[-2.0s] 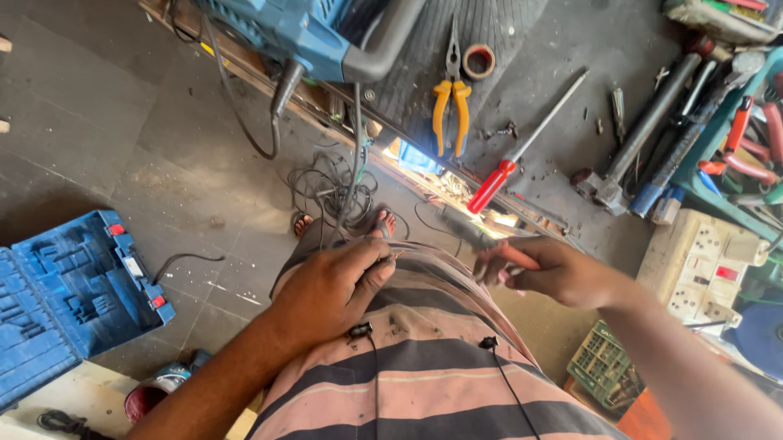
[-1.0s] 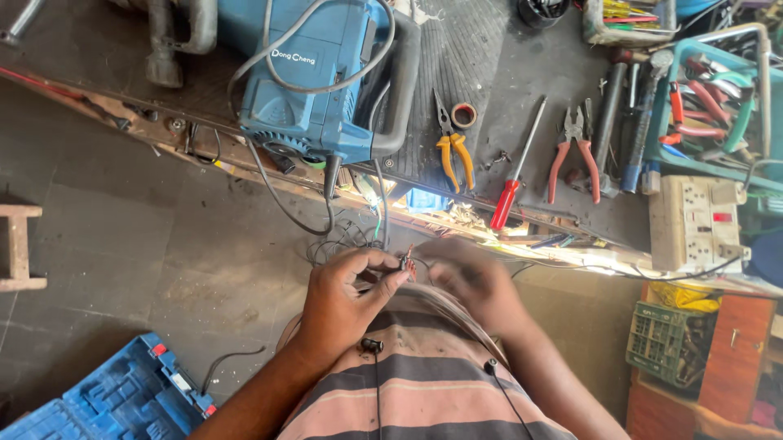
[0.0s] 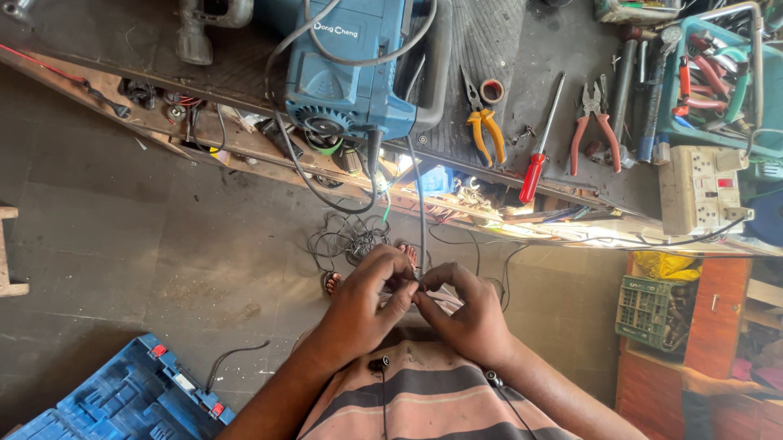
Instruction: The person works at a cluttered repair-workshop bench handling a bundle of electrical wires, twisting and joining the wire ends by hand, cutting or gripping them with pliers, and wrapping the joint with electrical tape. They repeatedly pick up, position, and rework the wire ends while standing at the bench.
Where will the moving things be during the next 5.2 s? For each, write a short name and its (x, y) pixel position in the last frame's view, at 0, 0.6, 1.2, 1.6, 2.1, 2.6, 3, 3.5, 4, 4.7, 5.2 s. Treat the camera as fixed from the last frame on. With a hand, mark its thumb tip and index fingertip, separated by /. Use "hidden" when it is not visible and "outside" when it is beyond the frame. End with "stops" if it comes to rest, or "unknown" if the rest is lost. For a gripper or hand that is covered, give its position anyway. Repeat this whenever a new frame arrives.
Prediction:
grey power cord with spliced wire ends: (416, 280) (409, 286) (405, 283) (419, 265) (449, 245) (484, 241) (503, 229) (505, 232) (523, 230) (517, 197) (495, 240)
left hand: (415, 289)/(408, 277) (407, 288)/(402, 273) (399, 284)/(401, 277) (413, 273)/(403, 266) (439, 261)/(433, 236) (478, 249)/(497, 213) (500, 239)/(502, 213) (492, 246)/(498, 221) (520, 214)/(530, 192) (500, 203)/(520, 186) (485, 248)/(495, 237)
right hand: (419, 299)/(428, 284) (415, 299)/(422, 288) (415, 297)/(408, 285) (426, 273)/(421, 261) (467, 243)/(457, 253) (492, 241)/(484, 244) (509, 233)/(505, 236) (517, 235)/(513, 239) (530, 223)/(518, 230) (531, 196)/(518, 208) (514, 245)/(505, 239)

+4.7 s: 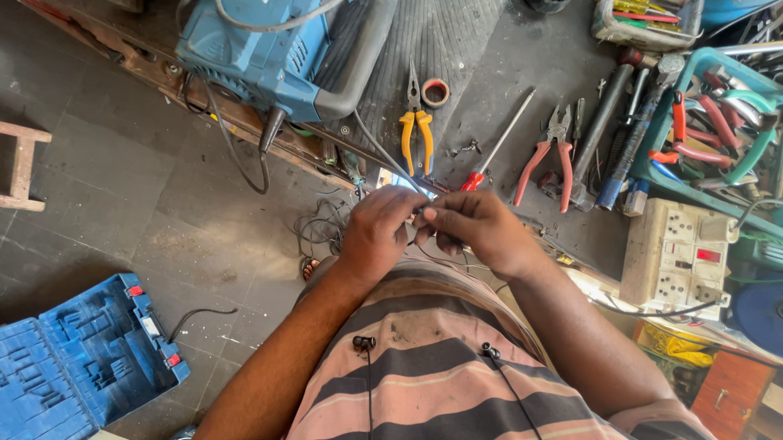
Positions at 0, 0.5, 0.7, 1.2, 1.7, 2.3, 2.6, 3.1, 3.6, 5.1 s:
roll of black electrical tape: (434, 93) (434, 93) (434, 93) (434, 93) (434, 93) (434, 93) (434, 93) (434, 93) (437, 92) (368, 287)
grey power cord with spliced wire ends: (418, 213) (391, 256) (400, 252) (398, 218) (427, 276) (420, 274) (409, 274) (415, 253) (403, 261) (362, 262)
left hand: (403, 216)/(420, 201) (380, 262)/(394, 252) (386, 262)/(395, 263) (397, 223)/(403, 214) (430, 284)/(434, 235) (411, 275)/(411, 278) (402, 277)/(394, 266) (399, 255)/(406, 243) (448, 113)/(444, 100) (354, 300)/(357, 281)
right hand: (432, 214)/(420, 225) (404, 265)/(402, 257) (414, 254)/(409, 241) (414, 279)/(415, 244) (449, 303)/(445, 292) (438, 290)/(439, 266) (419, 289)/(417, 273) (423, 267)/(426, 261) (411, 283)/(418, 279) (393, 277)/(382, 260)

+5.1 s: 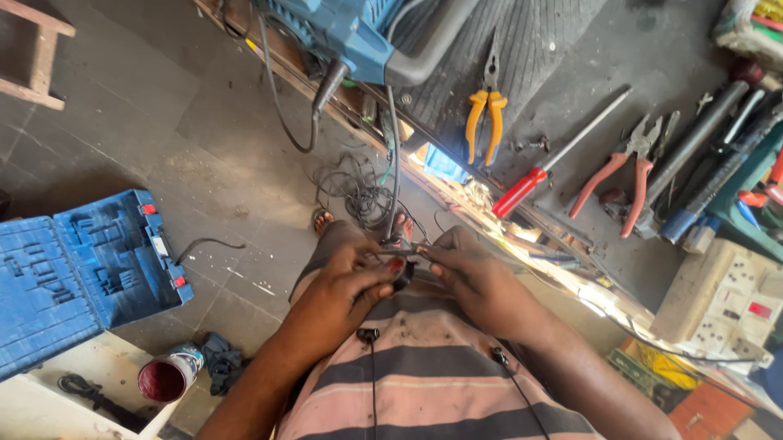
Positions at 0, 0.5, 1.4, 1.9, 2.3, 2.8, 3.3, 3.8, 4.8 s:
roll of black electrical tape: (399, 273) (408, 270) (418, 261) (404, 263) (379, 236) (342, 233) (283, 245) (306, 224) (429, 237)
grey power cord with spliced wire ends: (401, 249) (411, 251) (424, 250) (421, 238) (391, 222) (335, 213) (315, 229) (322, 231) (433, 223)
left hand: (387, 288)/(392, 268) (396, 289)/(395, 271) (414, 284)/(414, 257) (399, 274)/(425, 240) (383, 235)/(394, 193) (319, 265)/(326, 198) (298, 255)/(297, 213) (310, 247)/(315, 210) (420, 268)/(429, 215)
right hand: (431, 271)/(422, 251) (432, 280)/(424, 256) (440, 270)/(442, 250) (426, 251)/(424, 246) (391, 256)/(397, 246) (349, 233)/(351, 215) (325, 246)/(327, 244) (331, 244)/(338, 237) (438, 230)/(446, 232)

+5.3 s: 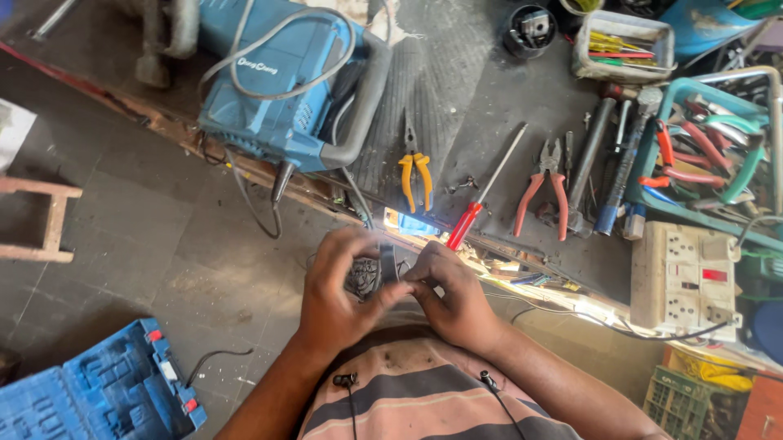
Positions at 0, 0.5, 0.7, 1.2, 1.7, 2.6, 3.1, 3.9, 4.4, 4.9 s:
roll of black electrical tape: (387, 266) (402, 305) (406, 311) (392, 297) (400, 324) (413, 306) (388, 286) (412, 291) (404, 281) (415, 302)
grey power cord with spliced wire ends: (405, 281) (409, 276) (399, 282) (400, 305) (405, 294) (422, 274) (409, 279) (418, 265) (409, 284) (416, 275)
left hand: (400, 287)/(377, 248) (392, 308)/(403, 275) (391, 311)/(404, 287) (393, 290)/(384, 268) (402, 329)/(393, 288) (403, 302)/(425, 272) (413, 300)/(391, 256) (405, 289)/(416, 263) (398, 268)/(396, 253) (408, 301)/(410, 277)
right hand: (410, 285)/(413, 283) (412, 280)/(418, 279) (412, 282)/(417, 279) (406, 308)/(412, 303) (411, 297)/(419, 293) (417, 278)/(421, 277) (415, 279)/(420, 273) (416, 267)/(424, 264) (414, 286)/(417, 285) (418, 272)/(429, 270)

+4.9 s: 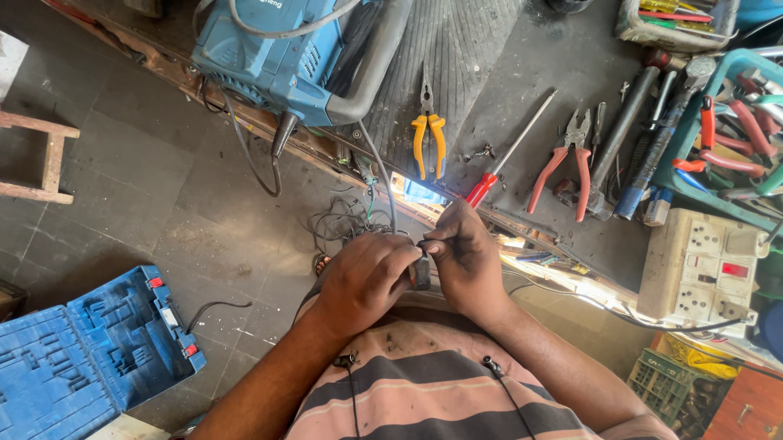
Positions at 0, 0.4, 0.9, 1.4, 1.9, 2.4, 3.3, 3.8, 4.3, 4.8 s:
roll of black electrical tape: (420, 273) (407, 278) (419, 282) (388, 247) (341, 270) (289, 292) (245, 289) (294, 272) (301, 216) (370, 258)
grey power cord with spliced wire ends: (422, 244) (414, 251) (412, 255) (400, 271) (363, 258) (297, 257) (246, 266) (256, 260) (318, 244) (371, 240)
left hand: (411, 270)/(416, 246) (418, 288)/(401, 250) (419, 293)/(407, 253) (390, 259)/(375, 229) (357, 290)/(343, 239) (290, 322)/(293, 252) (224, 274)/(235, 260) (241, 268)/(247, 255) (283, 247)/(300, 231) (362, 240)/(362, 232)
right hand: (424, 241)/(436, 240) (420, 253)/(432, 249) (419, 257)/(429, 256) (403, 266)/(417, 268) (367, 261)/(378, 261) (312, 264)/(313, 262) (264, 285)/(260, 271) (296, 259)/(304, 252) (336, 236)/(347, 226) (387, 268)/(374, 246)

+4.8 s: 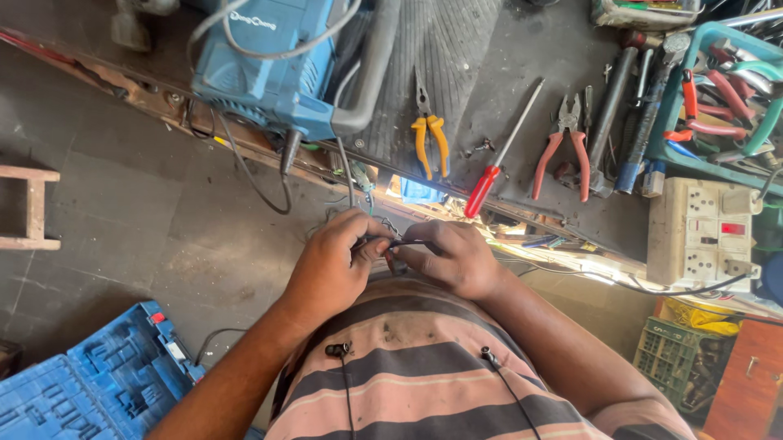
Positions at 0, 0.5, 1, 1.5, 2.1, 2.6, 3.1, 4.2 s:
roll of black electrical tape: (394, 260) (428, 245) (426, 245) (425, 256) (436, 237) (436, 236) (427, 270) (403, 252)
grey power cord with spliced wire ends: (393, 242) (417, 264) (424, 269) (424, 241) (426, 252) (427, 258) (426, 251) (421, 272)
left hand: (384, 243)/(383, 235) (411, 273)/(405, 266) (408, 277)/(418, 261) (419, 243)/(416, 233) (413, 254)/(415, 247) (422, 254)/(420, 250) (419, 254)/(419, 248) (411, 256)/(392, 231)
right hand: (410, 268)/(398, 248) (420, 241)/(435, 230) (422, 251)/(431, 232) (438, 255)/(434, 242) (442, 240)/(437, 229) (446, 254)/(451, 249) (440, 259)/(433, 247) (428, 274)/(427, 268)

